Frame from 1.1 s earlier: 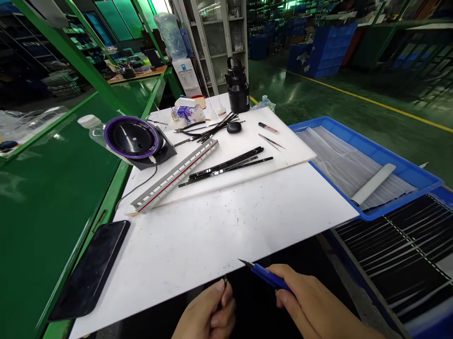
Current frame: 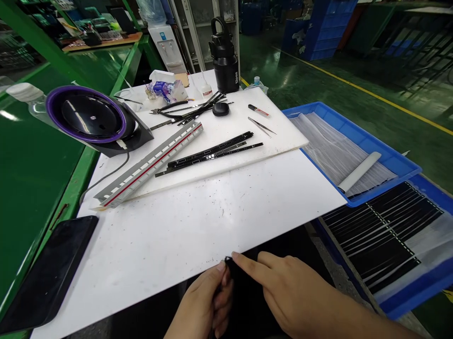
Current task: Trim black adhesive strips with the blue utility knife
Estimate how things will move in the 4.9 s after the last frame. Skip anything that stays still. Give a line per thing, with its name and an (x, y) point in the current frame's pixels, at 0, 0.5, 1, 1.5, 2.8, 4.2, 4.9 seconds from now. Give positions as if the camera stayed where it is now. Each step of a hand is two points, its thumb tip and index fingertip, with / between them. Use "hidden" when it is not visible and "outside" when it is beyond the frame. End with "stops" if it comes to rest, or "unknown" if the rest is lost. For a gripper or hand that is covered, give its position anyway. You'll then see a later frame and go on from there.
black adhesive strip: (227, 262) (227, 262) (227, 263) (221, 285) (218, 288) (216, 290) (223, 265)

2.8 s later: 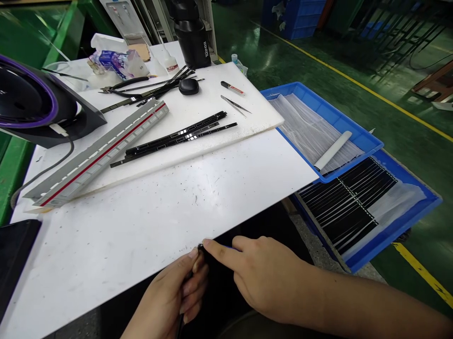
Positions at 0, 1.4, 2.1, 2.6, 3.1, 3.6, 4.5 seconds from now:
black adhesive strip: (190, 277) (187, 279) (196, 253) stops

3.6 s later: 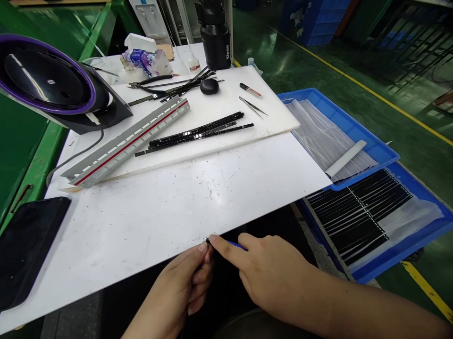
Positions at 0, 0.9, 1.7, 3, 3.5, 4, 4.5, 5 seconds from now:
blue utility knife: (239, 247) (238, 245) hidden (237, 245) (234, 245) (230, 245) (227, 244) hidden
black adhesive strip: (208, 243) (208, 242) (209, 242) (208, 245) (208, 243) (202, 253) (201, 247) (205, 245)
left hand: (208, 242)/(208, 264) (207, 242)/(206, 268) (209, 243)/(210, 264) (208, 244)/(204, 266) (208, 244)/(204, 266) (208, 251)/(210, 272) (204, 246)/(210, 262) (205, 242)/(212, 265)
right hand: (244, 266)/(212, 237) (245, 264)/(213, 238) (245, 268)/(214, 237) (247, 264)/(214, 238) (244, 259)/(213, 238) (253, 254)/(219, 230) (246, 262)/(219, 233) (239, 272)/(210, 240)

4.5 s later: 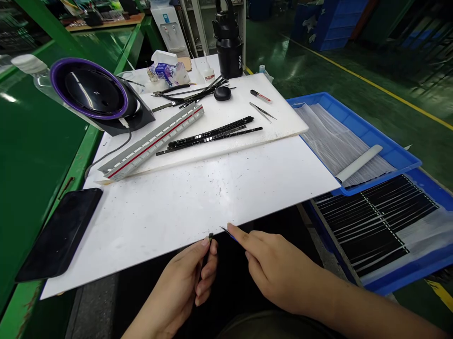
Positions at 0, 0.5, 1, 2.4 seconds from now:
right hand: (251, 256)/(227, 226) (244, 264)/(218, 232) (245, 265)/(219, 234) (242, 269)/(219, 234)

